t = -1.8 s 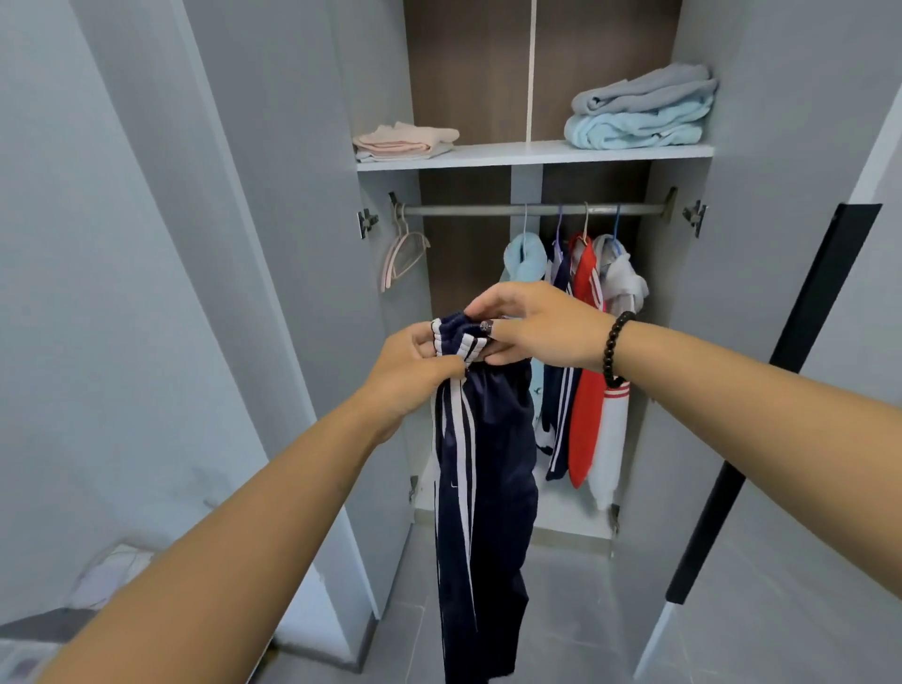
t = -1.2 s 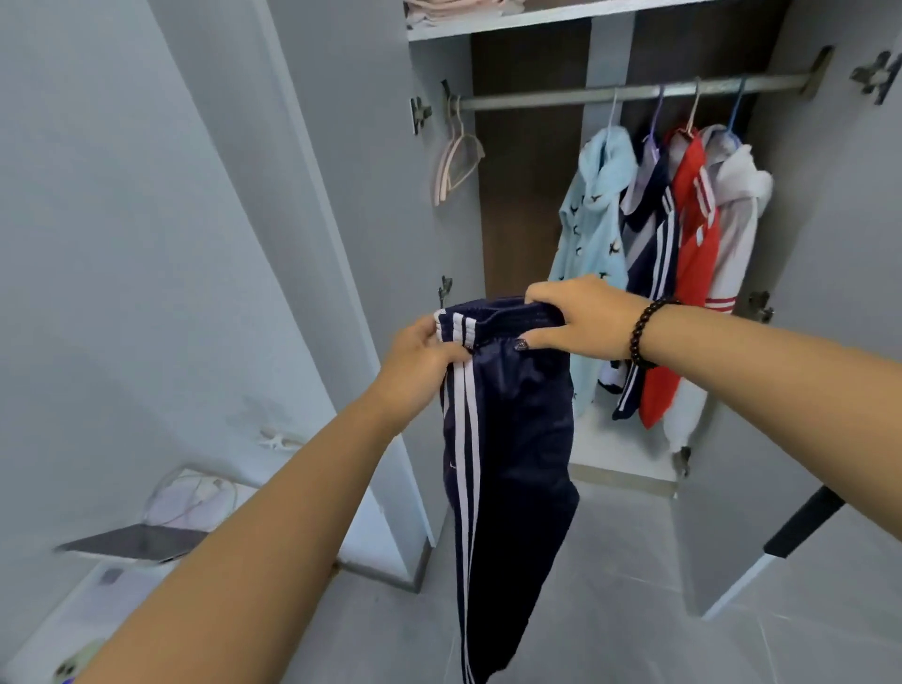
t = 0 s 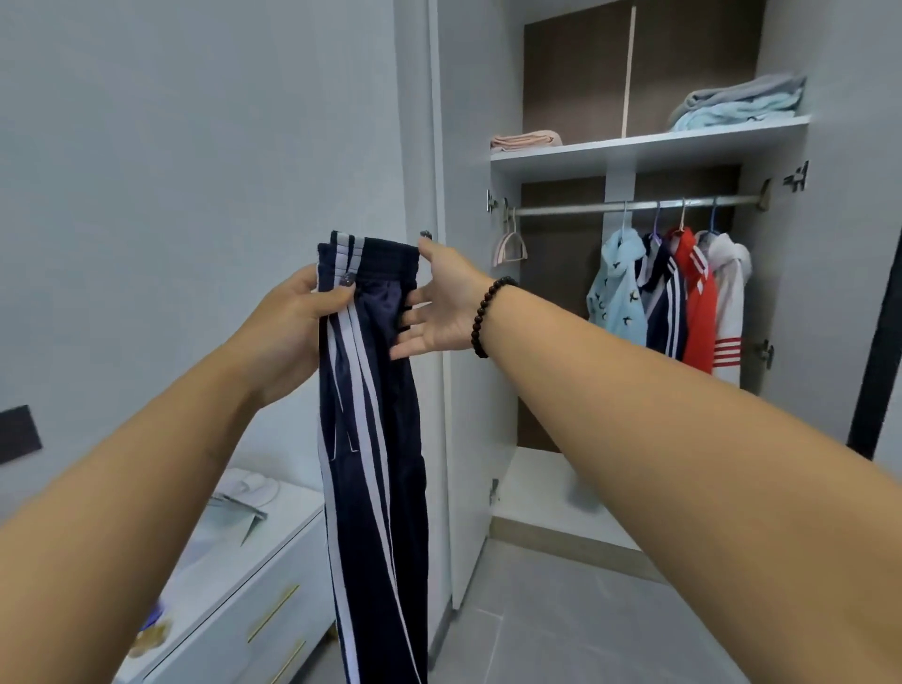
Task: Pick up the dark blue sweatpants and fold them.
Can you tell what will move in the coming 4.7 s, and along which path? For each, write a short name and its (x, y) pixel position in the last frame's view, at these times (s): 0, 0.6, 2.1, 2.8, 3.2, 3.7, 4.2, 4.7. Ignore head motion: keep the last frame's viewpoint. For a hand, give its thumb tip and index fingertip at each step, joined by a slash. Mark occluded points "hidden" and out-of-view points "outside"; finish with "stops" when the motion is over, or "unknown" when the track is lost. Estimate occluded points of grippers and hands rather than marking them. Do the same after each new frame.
navy sweatpants with white stripes: (375, 472) outside outside outside outside outside outside outside
left hand: (354, 288)/(371, 276) outside outside outside outside outside outside outside
right hand: (410, 242)/(389, 305) (795, 520)/(800, 561) outside outside outside outside outside outside

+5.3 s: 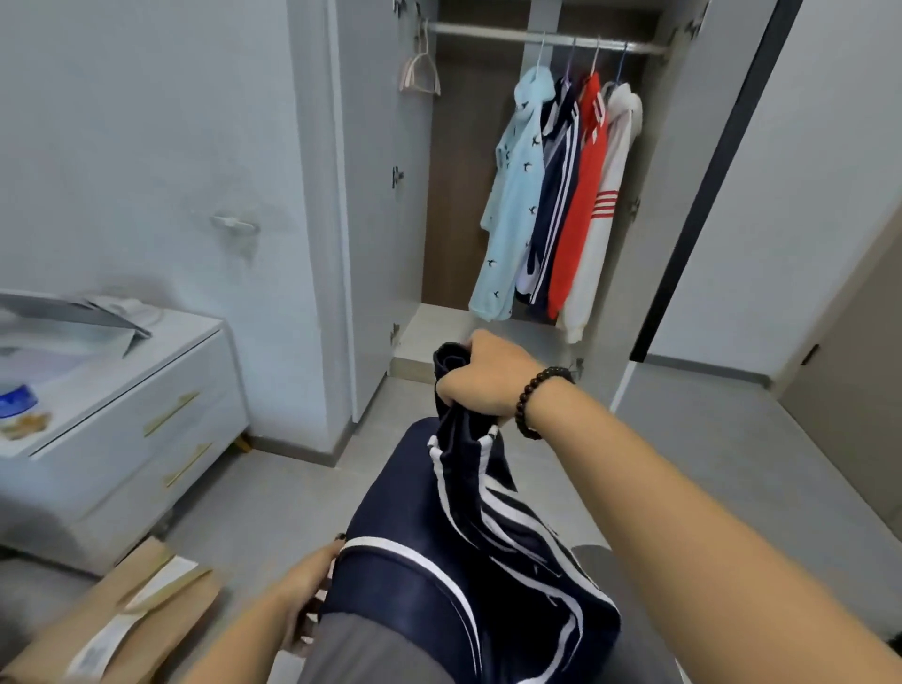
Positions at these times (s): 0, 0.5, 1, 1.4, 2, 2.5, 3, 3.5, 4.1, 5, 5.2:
navy sweatpants with white stripes: (472, 571) (411, 548) (413, 550) (401, 499) (515, 401) (575, 480) (563, 480) (555, 464) (505, 454) (433, 446) (493, 538)
left hand: (365, 545)/(358, 584) (320, 581)/(309, 578) (345, 593)/(353, 590) (334, 439)/(330, 417) (526, 388)/(526, 386) (581, 464)/(577, 452) (564, 431)/(519, 357) (567, 378)/(479, 334) (501, 382)/(435, 335) (453, 513)/(495, 440) (536, 611)/(577, 546)
right hand: (448, 390)/(461, 374) (362, 449)/(378, 429) (350, 464)/(363, 446) (398, 390)/(411, 363) (557, 326)/(550, 274) (578, 394)/(575, 352) (567, 366)/(568, 355) (510, 343)/(508, 357) (489, 343)/(500, 336) (576, 352)/(578, 343) (669, 491)/(663, 479)

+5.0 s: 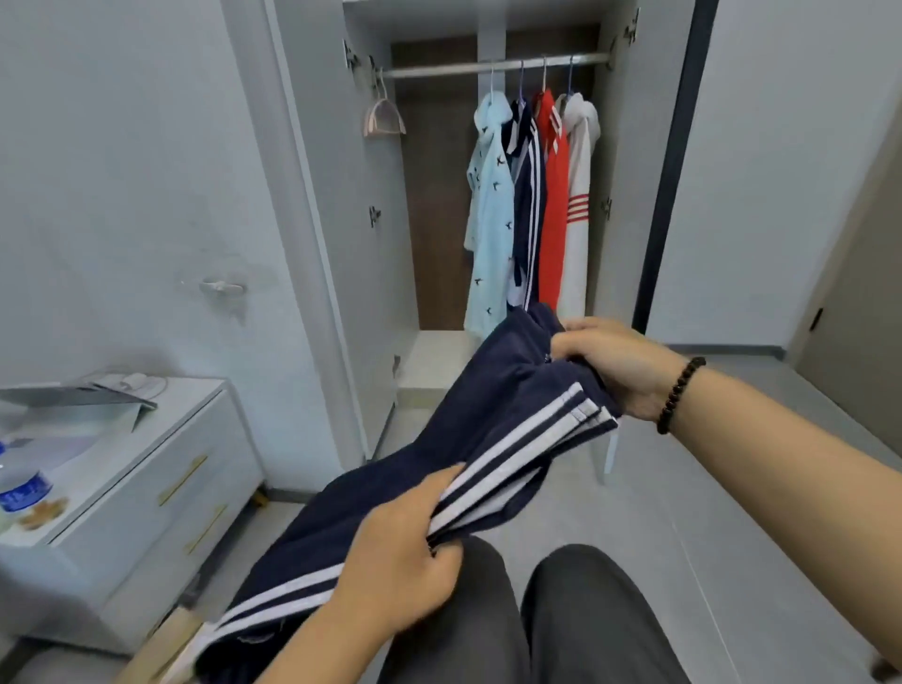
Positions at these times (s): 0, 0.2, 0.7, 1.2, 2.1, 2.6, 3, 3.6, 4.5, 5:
navy sweatpants with white stripes: (423, 479) (505, 565) (622, 607) (491, 590) (465, 550) (494, 547) (511, 503) (507, 364) (469, 11) outside
left hand: (451, 544)/(482, 464) (556, 634)/(589, 560) (586, 542)/(584, 505) (421, 535)/(423, 542) (448, 563)/(458, 466) (452, 511)/(481, 455) (476, 462)/(487, 440) (475, 338)/(473, 333) (436, 7)/(445, 1) outside
right hand: (550, 365)/(550, 356) (672, 488)/(663, 478) (736, 469)/(723, 438) (501, 460)/(500, 412) (458, 451)/(454, 397) (516, 488)/(500, 464) (529, 441)/(553, 427) (518, 331)/(521, 327) outside/(505, 10) outside

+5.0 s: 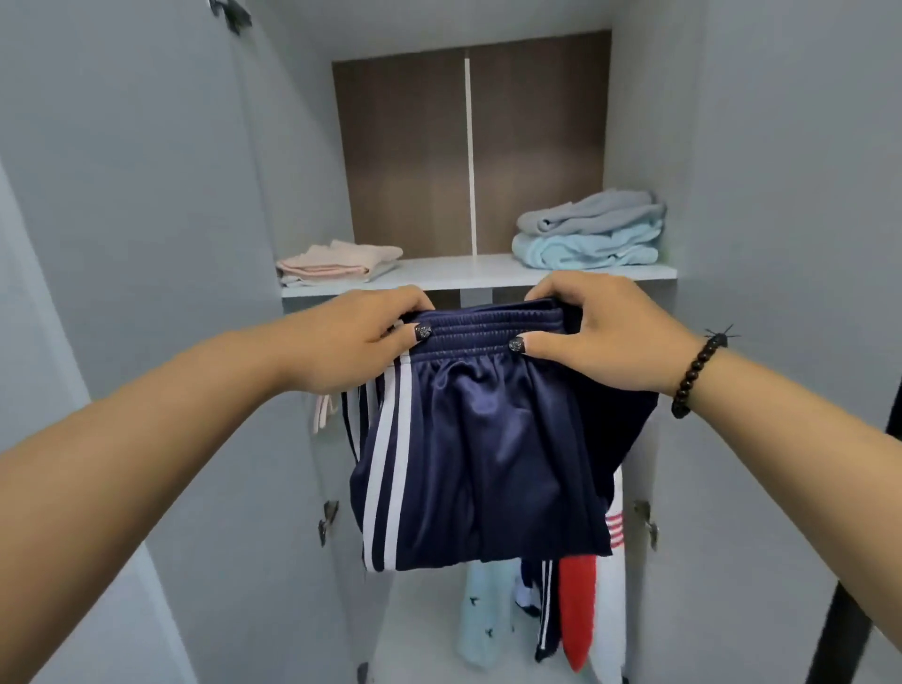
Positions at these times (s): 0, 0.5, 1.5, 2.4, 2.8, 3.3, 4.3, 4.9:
navy sweatpants with white stripes: (490, 437) (479, 278) (480, 271) (456, 257) (460, 251) (460, 251) hidden hidden
left hand: (425, 322)/(439, 330) (431, 205)/(447, 203) (447, 210)/(436, 221) (423, 253)/(425, 261) (453, 274)/(440, 274) (518, 391)/(512, 360) outside unknown
right hand: (517, 341)/(520, 320) (495, 213)/(494, 191) (473, 241)/(475, 233) (487, 253)/(489, 260) (503, 267)/(502, 257) (562, 411)/(575, 383) unknown

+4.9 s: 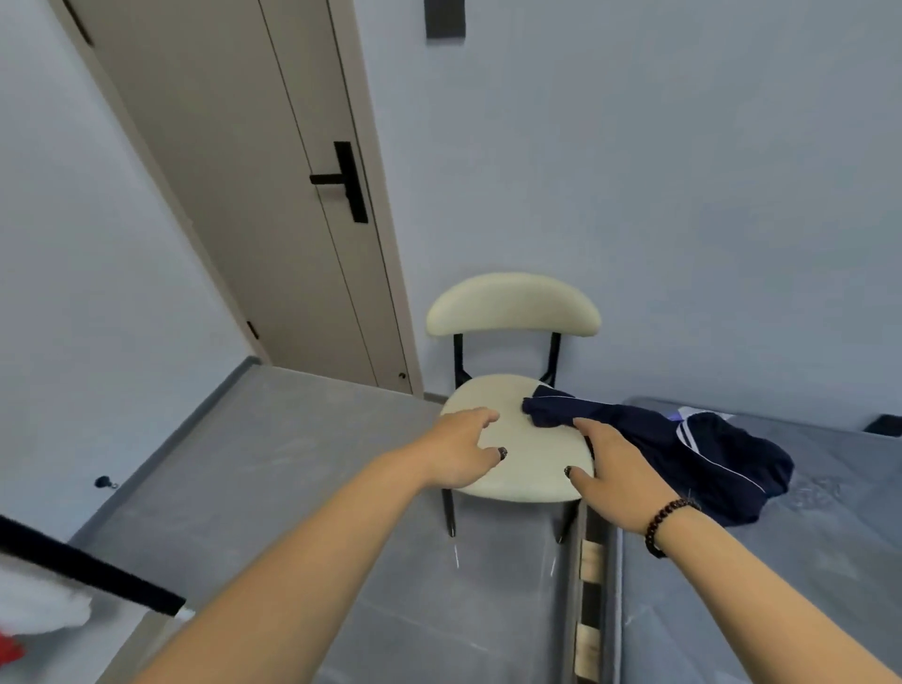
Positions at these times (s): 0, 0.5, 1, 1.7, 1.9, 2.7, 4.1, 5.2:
navy sweatpants with white stripes and piping: (676, 451) (676, 451) (676, 451) (666, 446) (668, 441) (563, 342) outside hidden
left hand: (503, 446)/(495, 408) (564, 385)/(565, 367) (621, 364)/(622, 357) (618, 411)/(616, 409) (624, 406)/(622, 404) (529, 333)/(523, 330) outside unknown
right hand: (565, 468)/(573, 417) (601, 422)/(613, 398) (658, 405)/(672, 394) (691, 456)/(690, 448) (682, 442)/(682, 440) (549, 357)/(533, 348) outside unknown

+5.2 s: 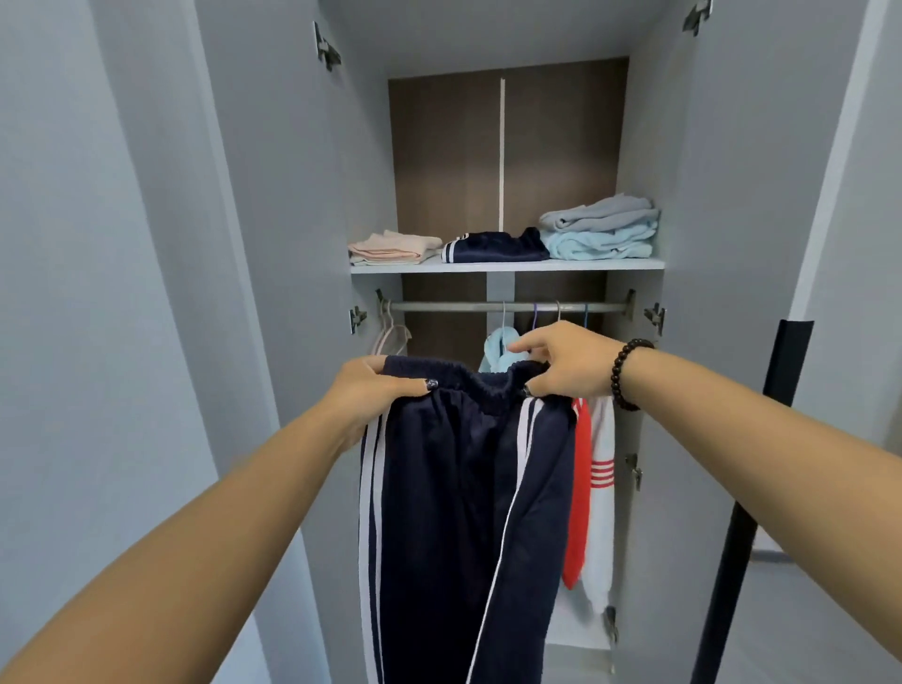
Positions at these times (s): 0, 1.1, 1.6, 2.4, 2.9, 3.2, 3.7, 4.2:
navy sweatpants with white stripes and piping: (465, 529) (563, 454) (526, 491) (424, 682) outside outside outside outside
left hand: (431, 390)/(425, 377) (525, 344)/(530, 318) (517, 363)/(473, 343) (425, 508)/(389, 456) (259, 668)/outside outside outside outside
right hand: (527, 385)/(509, 345) (542, 315)/(539, 321) (551, 331)/(543, 321) (369, 446)/(371, 445) (261, 516)/(287, 494) (215, 635)/(211, 652) outside outside

